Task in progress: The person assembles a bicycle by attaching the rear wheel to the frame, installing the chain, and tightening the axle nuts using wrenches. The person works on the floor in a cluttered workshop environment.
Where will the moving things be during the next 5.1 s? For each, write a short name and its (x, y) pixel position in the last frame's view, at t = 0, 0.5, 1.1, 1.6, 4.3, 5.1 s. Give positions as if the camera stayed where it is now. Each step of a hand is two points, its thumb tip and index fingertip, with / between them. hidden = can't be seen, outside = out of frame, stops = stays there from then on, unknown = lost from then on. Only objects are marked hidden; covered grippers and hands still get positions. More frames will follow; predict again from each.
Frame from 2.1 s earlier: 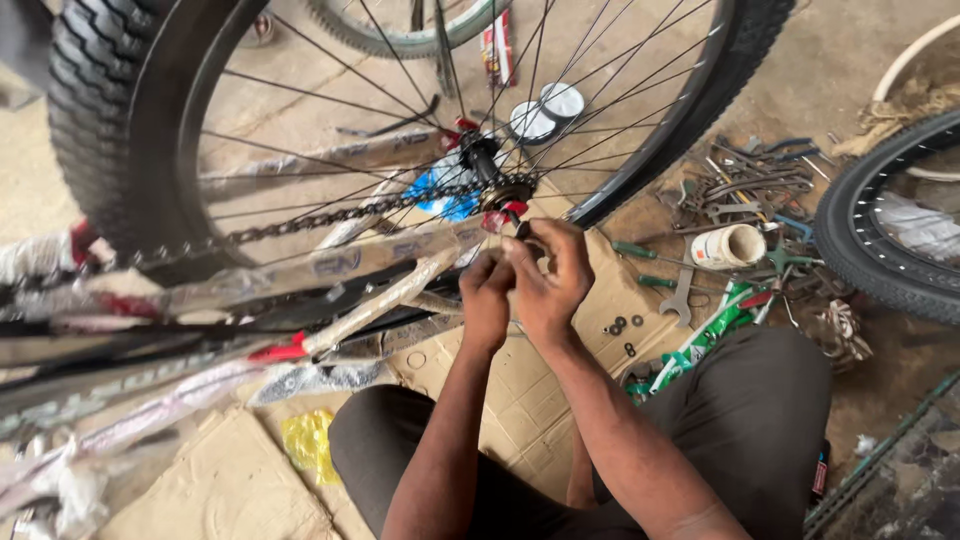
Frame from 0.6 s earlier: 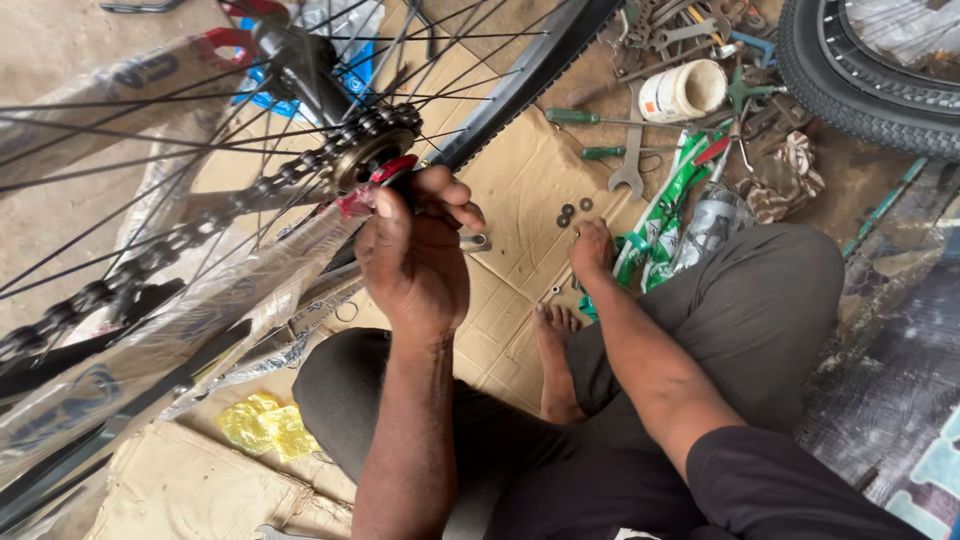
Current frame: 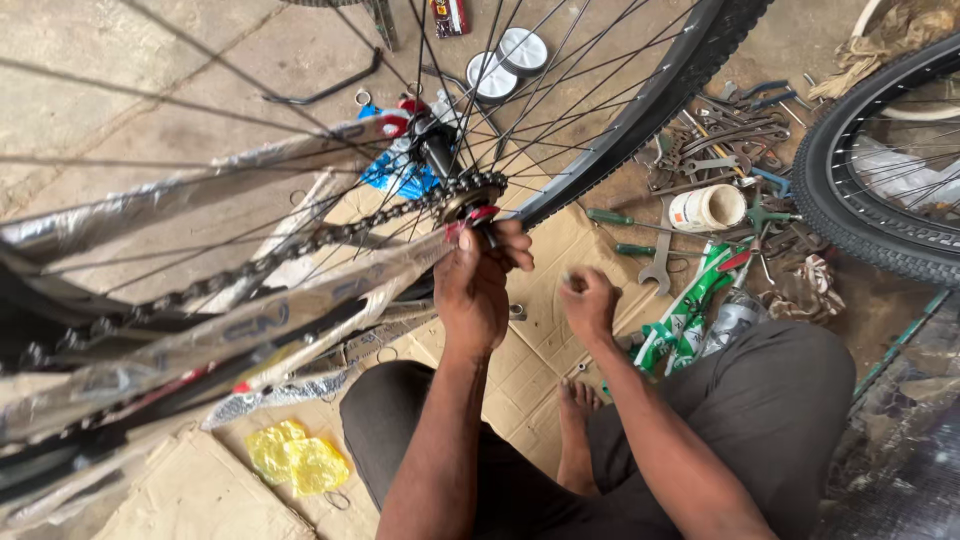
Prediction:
silver ring spanner: (510, 312) (510, 312) (510, 312) hidden (492, 293) (575, 293)
small steel axle nut: (574, 282) (508, 232) (510, 229) (506, 215) stops
left hand: (460, 236)/(495, 216) (456, 233)/(493, 210) (469, 242)/(508, 221) (466, 235)/(500, 229) (98, 252)/outside (75, 262)/(55, 252)
right hand: (561, 280)/(570, 270) (502, 235)/(516, 214) (507, 236)/(519, 217) (532, 266)/(529, 253) (494, 285)/(500, 278) (546, 301)/(540, 287)

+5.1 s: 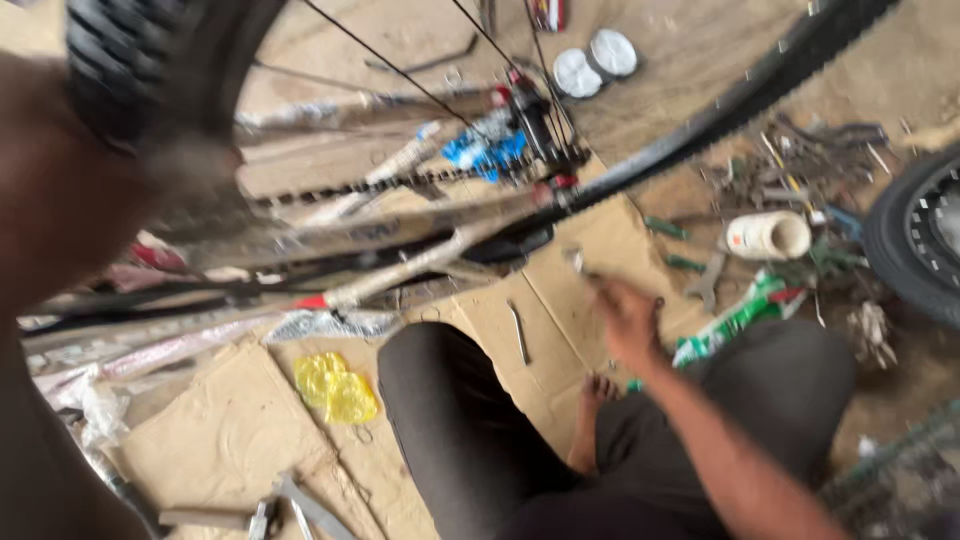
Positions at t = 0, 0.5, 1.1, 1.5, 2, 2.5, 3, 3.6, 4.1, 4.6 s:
silver ring spanner: (615, 294) (646, 214) (701, 164) (615, 165) (605, 225) (566, 236) (583, 223) (684, 168) (550, 232) (682, 169)
small steel axle nut: (564, 198) (569, 203) (574, 221) (570, 208) (567, 198) (565, 205) (568, 199) (562, 198) (560, 201) (557, 205)
left hand: (229, 157)/(214, 147) (243, 183)/(177, 171) (228, 156)/(182, 197) (246, 174)/(204, 182) (230, 184)/(192, 191) (239, 158)/(189, 178) (243, 159)/(206, 185) (244, 133)/(191, 181) (236, 164)/(188, 196) (221, 146)/(204, 151)
right hand: (587, 294)/(584, 280) (599, 218)/(604, 208) (759, 165)/(670, 141) (602, 173)/(578, 164) (613, 224)/(602, 217) (569, 229)/(548, 237) (565, 211)/(556, 210) (588, 206)/(622, 197) (552, 229)/(538, 233) (580, 219)/(615, 211)

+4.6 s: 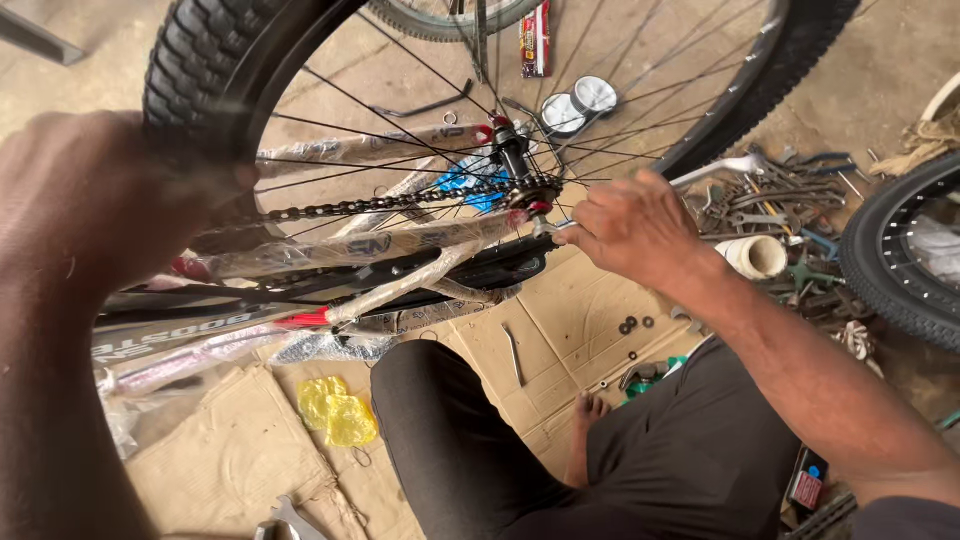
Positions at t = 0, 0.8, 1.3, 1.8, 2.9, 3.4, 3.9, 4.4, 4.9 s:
silver ring spanner: (653, 192) (555, 255) (633, 211) (634, 220) (622, 231) (642, 217) (602, 255) (632, 296) (632, 296)
left hand: (236, 175)/(220, 180) (218, 198)/(200, 216) (262, 297)/(250, 283) outside (548, 242)/(510, 211) (544, 242)/(505, 214) (527, 246)/(495, 203) (605, 287)/(597, 276) (727, 288)/(709, 284)
right hand: (562, 239)/(594, 231) (545, 258)/(535, 260) (562, 227)/(581, 216) (567, 222)/(581, 212) (597, 246)/(624, 251) (580, 234)/(601, 226) (570, 266)/(580, 265) (736, 265)/(740, 248) (633, 376)/(649, 397)

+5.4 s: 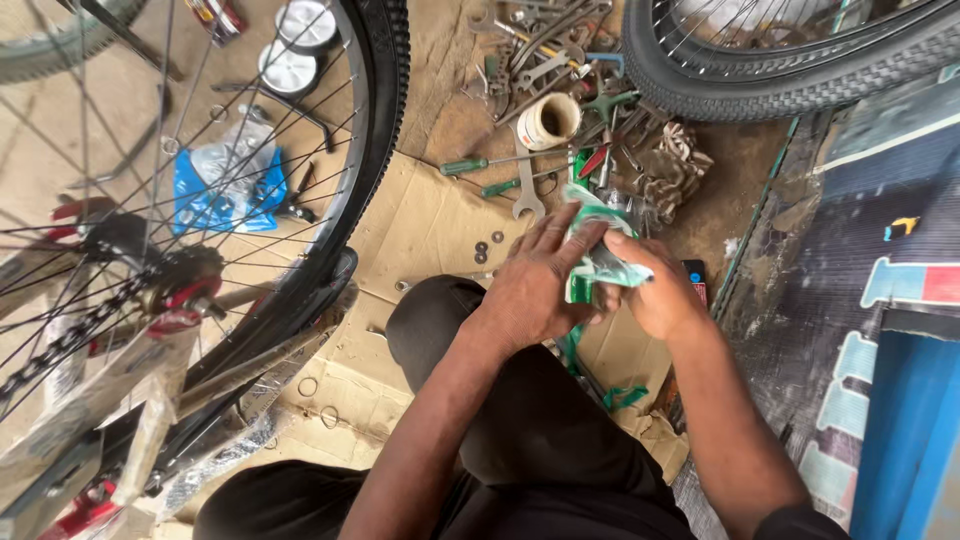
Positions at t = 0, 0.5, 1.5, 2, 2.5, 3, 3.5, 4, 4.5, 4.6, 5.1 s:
black kickstand: hidden hidden hidden (543, 139) (475, 187) (454, 194) (476, 201) (472, 209) (460, 214) (454, 212) (438, 238)
green and clear plastic sleeve: (597, 262) (523, 219) (544, 246) (591, 271) (565, 309) (570, 277) (543, 277) (625, 330) (544, 293) (563, 284) (672, 208)
green packing strap: (593, 375) (593, 375) (593, 375) (593, 375) (593, 375) (593, 375) (593, 375) (593, 375) (550, 318) (553, 316) (626, 251)
left hand: (589, 311)/(592, 222) (500, 181)/(498, 182) (499, 168)/(520, 183) (521, 169)/(511, 163) (452, 150)/(470, 162) (407, 161)/(432, 160) (455, 153)/(467, 146) (446, 155)/(465, 162) (435, 160)/(453, 174) (432, 164)/(450, 179) (378, 191)/(413, 199)
right hand: (617, 242)/(601, 275) (531, 230)/(515, 230) (549, 254)/(539, 245) (555, 212)/(546, 204) (533, 291)/(531, 270) (566, 308)/(575, 295) (528, 295)/(542, 261) (612, 307)/(612, 303) (528, 291)/(532, 274) (548, 280)/(557, 264) (524, 235)/(521, 214)

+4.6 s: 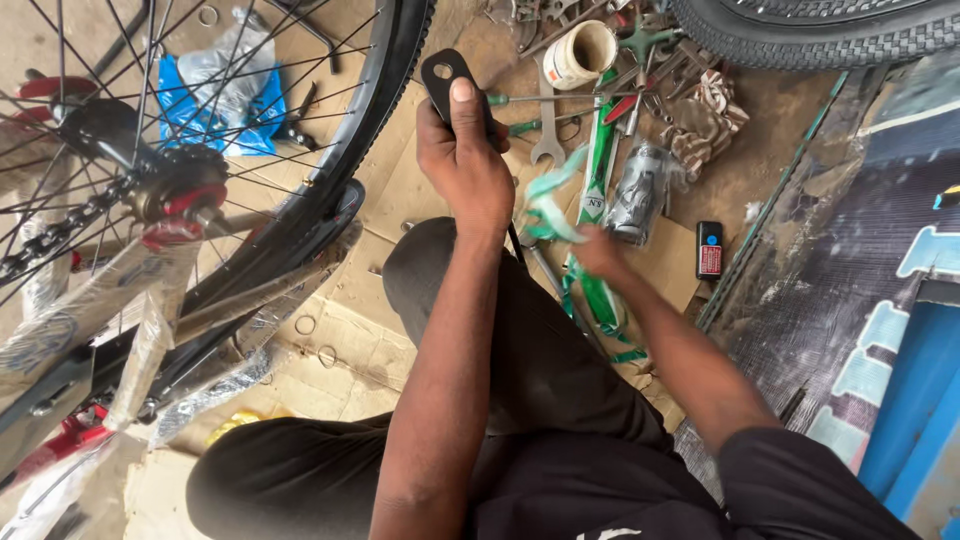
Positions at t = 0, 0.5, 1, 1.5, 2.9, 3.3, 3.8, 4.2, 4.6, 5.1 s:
silver ring spanner: hidden hidden (459, 217) (459, 217) (459, 217) (459, 217) (460, 221) (471, 203) outside outside
black kickstand: (480, 147) (463, 174) (327, 192) (405, 266) (376, 297) (400, 258) (382, 261) (391, 256) (404, 227) (568, 313)
green and clear plastic sleeve: (573, 240) (702, 159) stops
green packing strap: (567, 270) (649, 207) stops
left hand: (461, 88)/(477, 109) (401, 114)/(437, 128) (303, 189)/(342, 191) (436, 238)/(419, 242) (405, 290)/(397, 294) (422, 259)/(406, 270) (408, 257)/(393, 271) (415, 257)/(399, 260) (434, 245)/(413, 233) (542, 311)/(512, 299)
right hand: (557, 235)/(568, 220) (538, 185)/(537, 163) (479, 206)/(477, 204) (521, 219)/(516, 213) (565, 116)/(576, 115) (530, 206)/(528, 201) (438, 243)/(445, 224) (456, 196)/(452, 192) outside outside

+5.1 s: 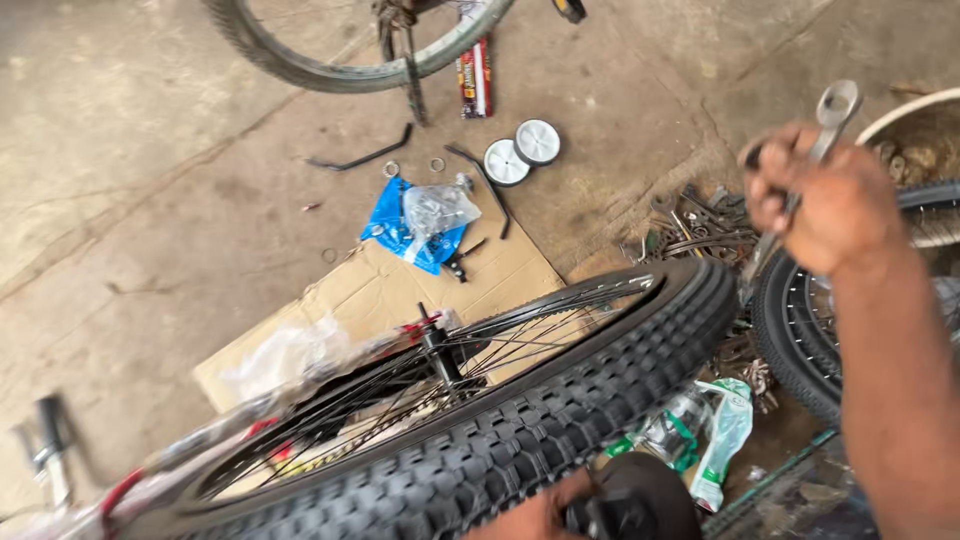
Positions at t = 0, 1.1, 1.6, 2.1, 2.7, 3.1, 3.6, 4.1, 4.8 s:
silver ring spanner: (799, 187) hidden hidden outside (360, 145) (382, 182) (393, 181) (381, 214) (389, 229)
black kickstand: (597, 517) (437, 324) (469, 296) (518, 220) (563, 184) (559, 164) (569, 163) (588, 164) (537, 128)
small dark axle nut: (754, 156) hidden (612, 74) (514, 163) (451, 220) (461, 228) (466, 236) (464, 257) (479, 273)
left hand: (580, 507)/(558, 481) (481, 346)/(451, 353) (436, 205)/(452, 223) (486, 199)/(495, 210) (494, 212)/(512, 218) (488, 208)/(511, 207) (499, 211)/(514, 212) (516, 250)/(521, 234) (486, 211)/(492, 260)
right hand: (776, 153)/(769, 163) (896, 181)/(894, 193) (620, 42)/(626, 60) (525, 99)/(541, 103) (439, 224)/(449, 225) (451, 238)/(460, 233) (458, 243)/(467, 243) (453, 264)/(452, 271) (473, 277)/(475, 277)

